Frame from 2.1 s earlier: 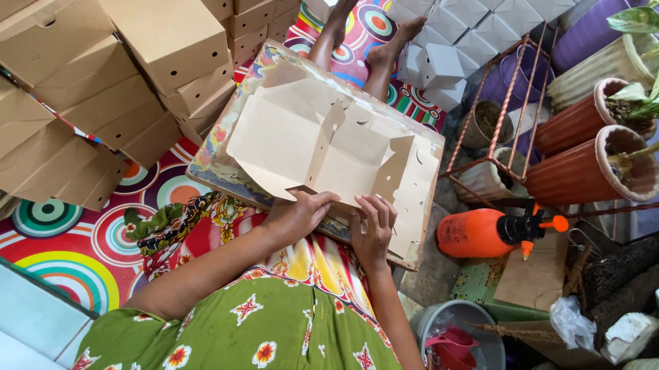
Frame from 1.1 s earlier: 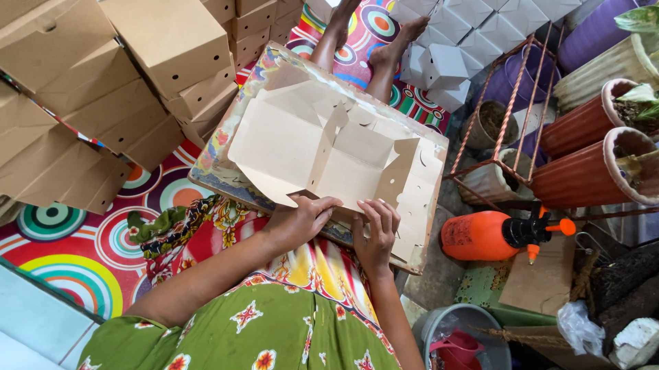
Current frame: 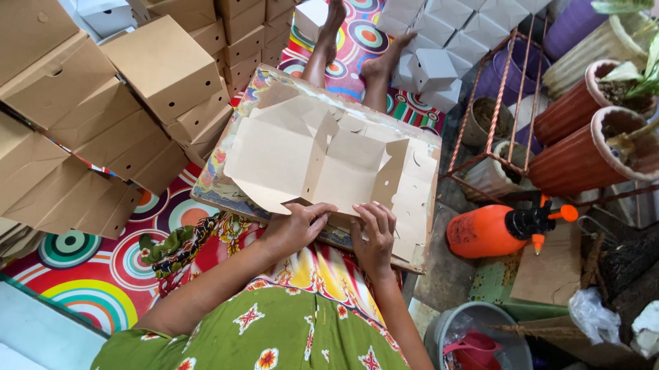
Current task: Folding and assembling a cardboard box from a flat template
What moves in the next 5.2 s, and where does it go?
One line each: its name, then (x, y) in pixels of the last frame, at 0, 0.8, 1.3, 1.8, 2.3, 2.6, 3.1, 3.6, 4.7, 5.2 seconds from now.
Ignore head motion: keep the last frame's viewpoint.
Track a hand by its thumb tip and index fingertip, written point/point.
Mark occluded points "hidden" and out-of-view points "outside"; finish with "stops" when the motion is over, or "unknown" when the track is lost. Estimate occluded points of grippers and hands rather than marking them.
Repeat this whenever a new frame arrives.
brown cardboard folding box: (329, 164) (334, 166) (326, 175) (329, 181) (331, 192) (336, 196) (337, 200) (347, 186) (342, 231) (337, 224)
left hand: (333, 214)/(340, 210) (332, 222)/(342, 214) (327, 232)/(339, 227) (323, 238)/(330, 236) (307, 245)/(319, 242) (307, 242)/(319, 245) (312, 243)/(322, 242) (296, 217)/(309, 214) (294, 227)/(316, 210) (286, 236)/(291, 211)
right hand: (354, 218)/(354, 207) (360, 225)/(362, 216) (349, 238)/(341, 226) (418, 208)/(422, 189) (402, 157)/(388, 152) (403, 196)/(397, 175) (395, 210)/(390, 203) (416, 203)/(413, 192) (340, 200)/(327, 185) (311, 185)/(298, 158)

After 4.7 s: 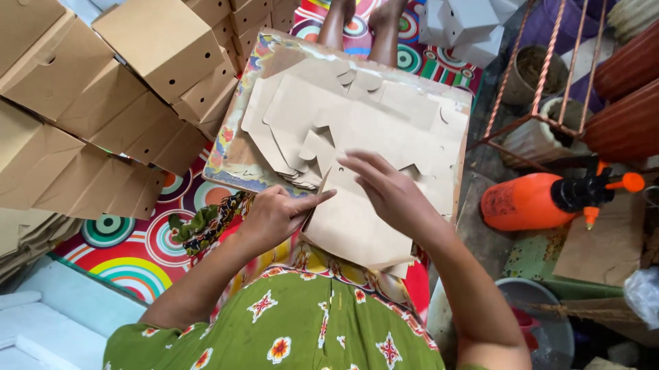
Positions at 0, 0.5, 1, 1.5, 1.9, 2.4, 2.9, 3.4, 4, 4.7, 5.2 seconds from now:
brown cardboard folding box: (360, 211) (357, 201) (366, 208) (377, 210) (381, 207) (402, 189) (369, 158) (372, 160) (370, 162) (369, 156) (369, 150)
left hand: (310, 207)/(333, 188) (303, 216)/(306, 190) (306, 226)/(326, 210) (315, 229)/(339, 222) (314, 231)/(337, 224) (307, 233)/(323, 221) (299, 237)/(313, 231) (302, 234)/(313, 222) (298, 215)/(308, 184) (297, 206)/(313, 184) (300, 203)/(315, 181)
right hand: (357, 178)/(341, 163) (329, 160)/(313, 132) (357, 168)/(351, 163) (356, 210)/(350, 210) (358, 211)/(337, 214) (360, 167)/(357, 168) (350, 159)/(333, 126) (346, 220)/(337, 211) (344, 218)/(317, 202) (381, 227)/(360, 211) (380, 202)/(376, 194)

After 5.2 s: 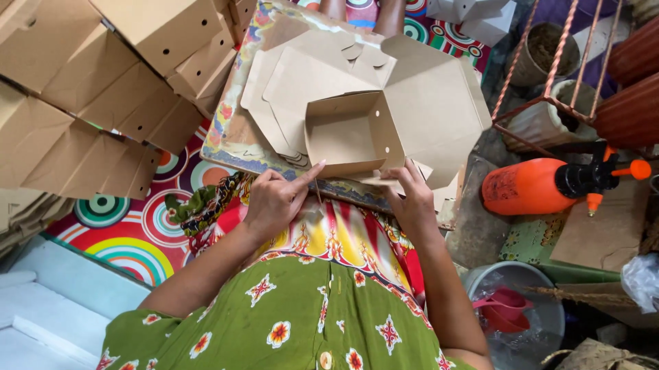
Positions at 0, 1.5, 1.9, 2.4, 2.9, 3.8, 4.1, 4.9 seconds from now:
brown cardboard folding box: (379, 132) (385, 195) (386, 212) (380, 212) (377, 212) (371, 207) (368, 208) (368, 182)
left hand: (306, 185)/(322, 163) (328, 213)/(332, 196) (348, 223)/(355, 215) (337, 238)/(345, 242) (331, 237)/(321, 244) (336, 238)/(329, 245) (335, 240)/(323, 243) (352, 228)/(334, 226)
right hand: (387, 186)/(384, 178) (385, 253)/(397, 237) (394, 249)/(408, 239) (392, 239)/(401, 237) (380, 245)/(397, 224) (374, 237)/(390, 219) (364, 243)/(374, 219) (382, 219)/(355, 202)

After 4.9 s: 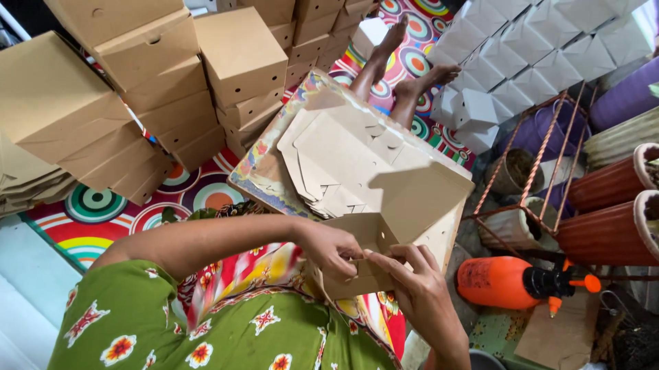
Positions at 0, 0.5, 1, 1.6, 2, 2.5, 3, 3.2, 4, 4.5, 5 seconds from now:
brown cardboard folding box: (381, 236) (372, 240) (374, 252) (381, 244) (379, 242) (375, 241) (370, 249) (376, 249) (368, 249) (371, 248) (385, 254)
left hand: (355, 275)/(339, 270) (362, 273)/(347, 271) (352, 280)/(339, 279) (349, 281)/(329, 278) (343, 279)/(336, 284) (338, 280)/(317, 271) (333, 292)/(316, 281) (329, 287)/(311, 280) (333, 289)/(322, 274) (333, 288)/(315, 274) (348, 290)/(325, 274)
right hand: (388, 272)/(369, 250) (349, 323)/(345, 303) (363, 284)/(377, 278) (365, 271)/(369, 272) (363, 275)/(364, 274) (355, 273)/(361, 271) (351, 281)/(360, 280) (353, 281)/(364, 281) (356, 289)/(343, 259) (365, 290)/(350, 267) (360, 286)/(355, 273)

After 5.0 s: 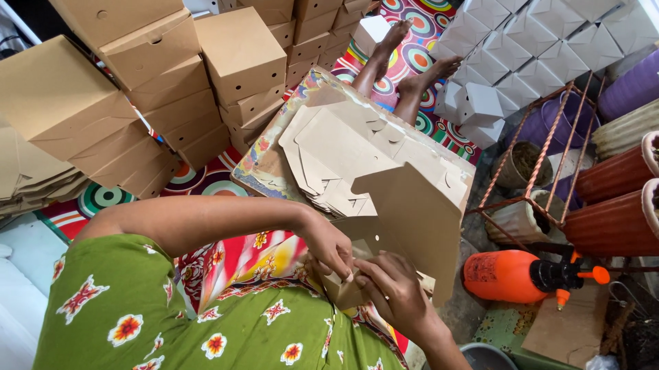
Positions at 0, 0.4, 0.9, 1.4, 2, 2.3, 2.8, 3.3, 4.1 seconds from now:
brown cardboard folding box: (386, 247) (389, 252) (386, 246) (386, 246) (382, 238) (378, 236) (371, 256) (366, 254) (363, 256)
left hand: (350, 283)/(326, 268) (343, 279)/(327, 266) (343, 275)/(333, 284) (341, 282)/(324, 287) (344, 281)/(345, 282) (340, 275)/(333, 274) (346, 283)/(331, 277) (350, 285)/(352, 277) (349, 283)/(348, 282)
right hand: (361, 279)/(357, 266) (363, 282)/(355, 268) (379, 302)/(381, 276) (395, 281)/(389, 256) (394, 284)/(389, 257) (391, 277)/(388, 254) (415, 295)/(416, 251) (380, 282)/(373, 260) (383, 289)/(371, 253)

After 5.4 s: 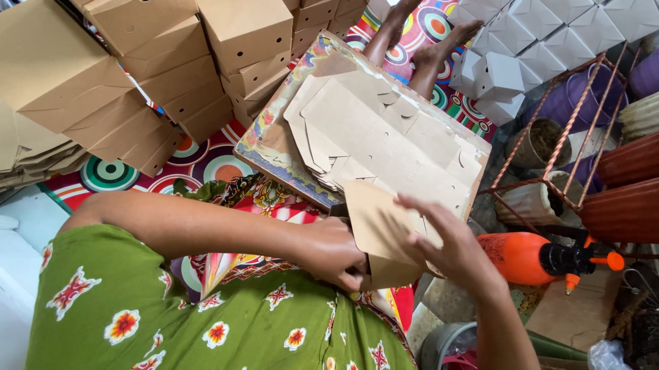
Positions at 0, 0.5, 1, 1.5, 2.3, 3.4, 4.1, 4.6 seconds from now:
brown cardboard folding box: (381, 238) (399, 266) (401, 266) (401, 266) (411, 191) (417, 200) stops
left hand: (360, 282)/(348, 272) (349, 302)/(351, 287) (355, 298)/(360, 292) (353, 297)/(354, 289) (335, 243)/(352, 231) (315, 258)/(334, 248) (315, 264)/(324, 261) (318, 264)/(322, 265)
right hand: (402, 242)/(399, 196) (417, 275)/(412, 212) (414, 268)/(400, 212) (428, 261)/(408, 224) (435, 204)/(447, 168) (375, 202)/(390, 191) (404, 161)/(410, 159) (403, 158)/(400, 166)

